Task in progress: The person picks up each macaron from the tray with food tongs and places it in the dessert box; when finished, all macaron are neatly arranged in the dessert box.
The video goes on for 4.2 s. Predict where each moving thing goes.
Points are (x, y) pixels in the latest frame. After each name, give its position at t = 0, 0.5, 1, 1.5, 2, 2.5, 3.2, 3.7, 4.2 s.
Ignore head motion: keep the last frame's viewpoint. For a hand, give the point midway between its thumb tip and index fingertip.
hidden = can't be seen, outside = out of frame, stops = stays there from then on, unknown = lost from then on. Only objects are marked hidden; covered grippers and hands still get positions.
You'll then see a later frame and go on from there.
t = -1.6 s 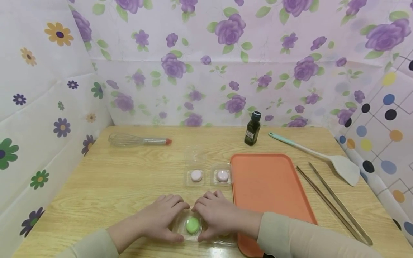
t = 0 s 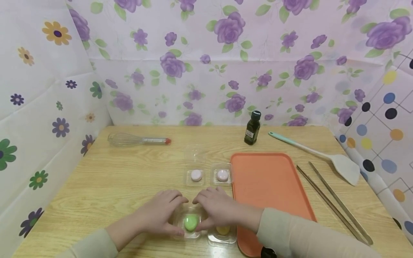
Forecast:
left hand: (185, 214) (184, 183) (185, 164) (187, 154) (189, 153) stops
right hand: (193, 213) (200, 182) (202, 160) (201, 152) (200, 154) (198, 153) (201, 146) (198, 151) (202, 142)

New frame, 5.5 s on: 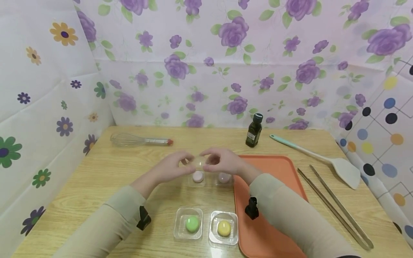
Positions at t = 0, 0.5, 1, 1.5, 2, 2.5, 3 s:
clear plastic dessert box lid: (198, 163) (197, 169) (197, 171) stops
left hand: (193, 163) (194, 166) (193, 169) (192, 172) stops
right hand: (199, 161) (197, 166) (199, 170) (199, 173) stops

